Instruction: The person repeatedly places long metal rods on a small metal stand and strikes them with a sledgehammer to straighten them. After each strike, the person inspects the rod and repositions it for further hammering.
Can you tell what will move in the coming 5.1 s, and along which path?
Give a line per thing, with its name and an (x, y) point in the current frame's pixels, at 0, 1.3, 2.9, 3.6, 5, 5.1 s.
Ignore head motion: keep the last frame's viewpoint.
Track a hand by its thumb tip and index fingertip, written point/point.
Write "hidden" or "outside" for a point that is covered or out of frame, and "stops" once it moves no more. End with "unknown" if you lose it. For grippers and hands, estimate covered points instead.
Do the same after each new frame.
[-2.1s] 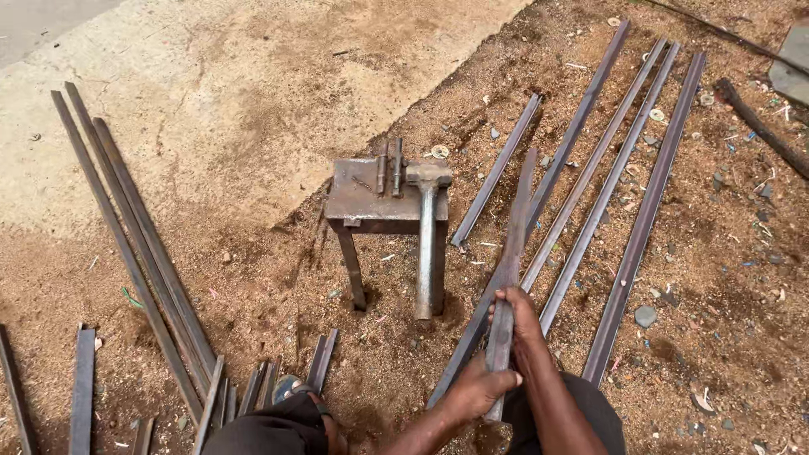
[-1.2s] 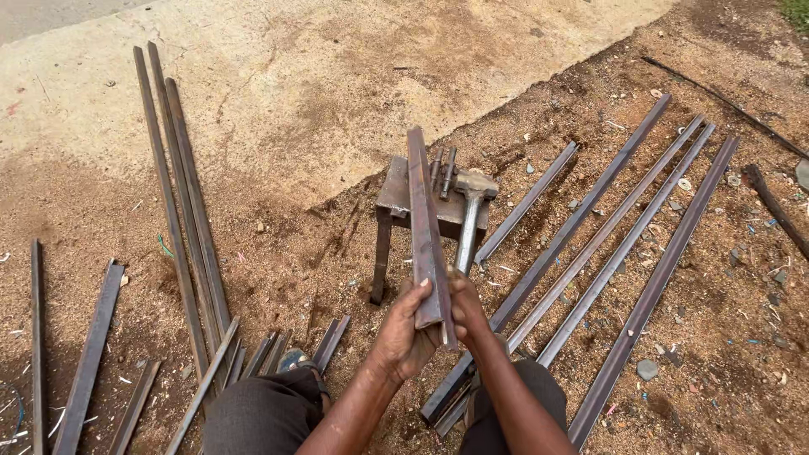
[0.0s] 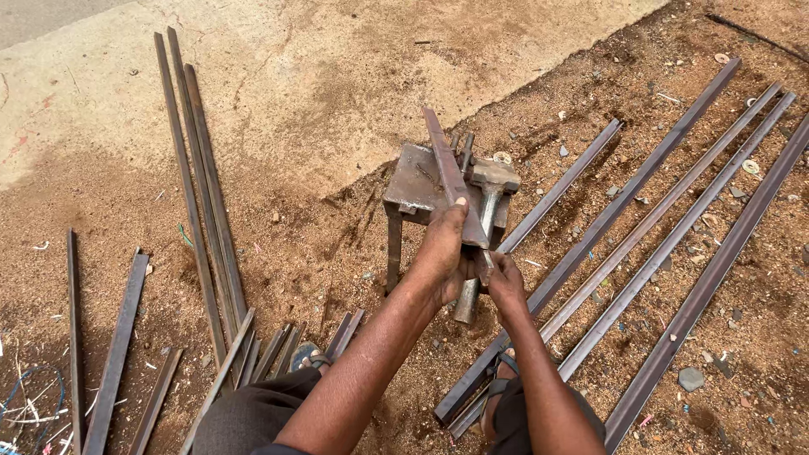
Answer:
short steel angle bar: (453, 179) (427, 190) (445, 186) (440, 202) (427, 190) (431, 178)
metal-handled sledgehammer: (484, 227) (484, 227) hidden (745, 86) (518, 228) (513, 242)
left hand: (457, 207)/(462, 212) (428, 276)/(411, 281) (447, 250)/(448, 250) (442, 273)/(446, 275) (422, 262)/(418, 268) (424, 245)/(416, 248)
right hand: (481, 262)/(488, 258) (482, 252)/(469, 260) (626, 78)/(698, 41) (658, 75)/(733, 51) (497, 260)/(508, 249) (489, 273)/(498, 266)

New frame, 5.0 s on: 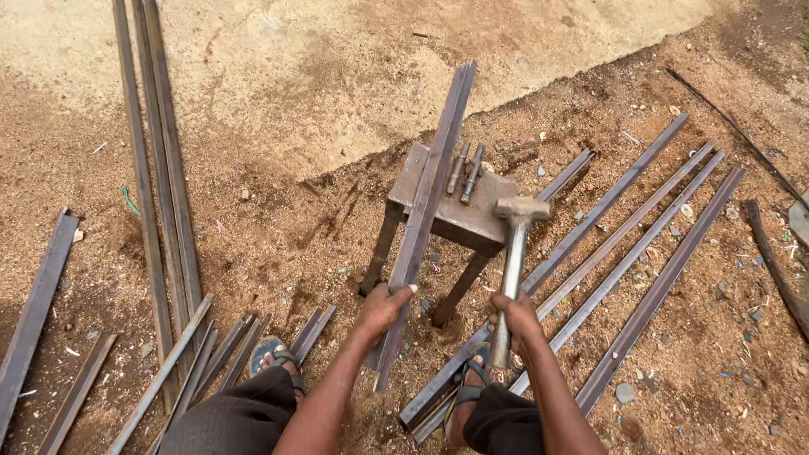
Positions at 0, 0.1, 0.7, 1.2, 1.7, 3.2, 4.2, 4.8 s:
short steel angle bar: (426, 212) (432, 201) (433, 182) (431, 178) (430, 192) (429, 224) (476, 216) (429, 181)
metal-handled sledgehammer: (513, 263) (507, 277) (543, 247) (704, 187) (741, 146) (478, 267) (476, 246) (533, 236)
left hand: (415, 288)/(407, 292) (418, 270)/(407, 271) (418, 264)/(402, 247) (425, 258)/(405, 246) (418, 283)/(398, 261) (426, 301)/(415, 289) (460, 232)/(494, 240) (418, 267)/(404, 252)
right hand: (490, 293)/(500, 282) (482, 306)/(489, 298) (513, 303)/(526, 293) (533, 197)/(555, 193) (615, 145)/(657, 136) (463, 300)/(470, 290) (477, 257)/(491, 254) (498, 277)/(514, 265)

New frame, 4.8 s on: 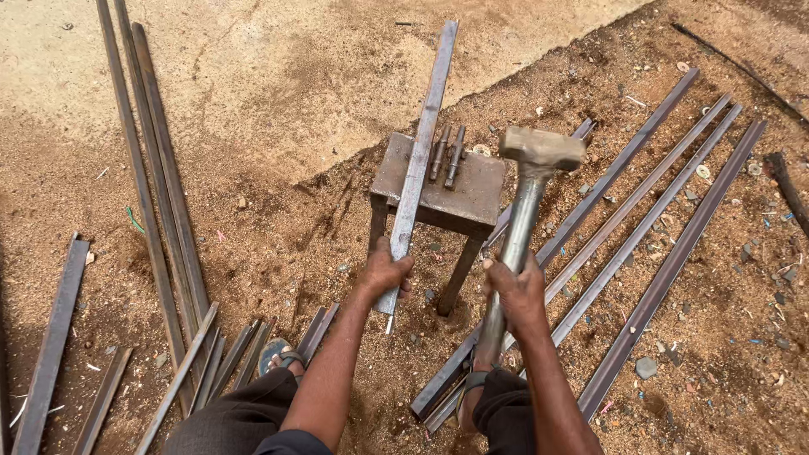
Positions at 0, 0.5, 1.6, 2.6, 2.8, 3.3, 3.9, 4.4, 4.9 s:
short steel angle bar: (416, 173) (419, 152) (413, 156) (434, 183) (433, 184) (432, 187) (441, 190) (442, 168) (443, 167)
metal-handled sledgehammer: (522, 221) (707, 116) (482, 201) (473, 245) stops
left hand: (410, 260)/(396, 246) (414, 240)/(395, 222) (417, 245)/(400, 234) (418, 204)/(451, 211) (418, 196)/(455, 205) (420, 213)/(448, 217) (444, 219)/(455, 221) (446, 189)/(457, 197) (446, 188)/(455, 198)
right hand: (488, 266)/(504, 252) (531, 128)/(571, 105) (478, 259)/(496, 238) (449, 271)/(453, 265) (449, 272)/(456, 261) (451, 262)/(451, 254) (454, 264)/(457, 255) (450, 268)/(456, 257) (447, 269)/(452, 256)

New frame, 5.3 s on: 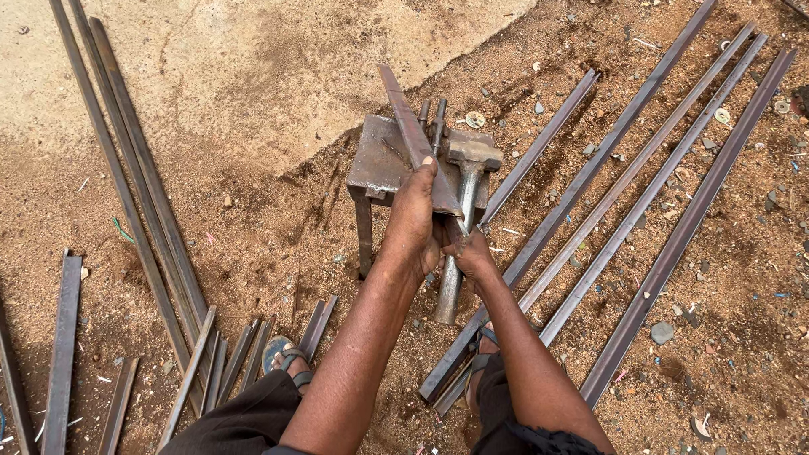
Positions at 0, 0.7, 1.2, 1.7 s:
short steel angle bar: (417, 142) (406, 139) (411, 132) (410, 190)
left hand: (424, 166)/(440, 172) (417, 166)/(437, 179) (405, 162)/(435, 158) (422, 266)/(458, 275)

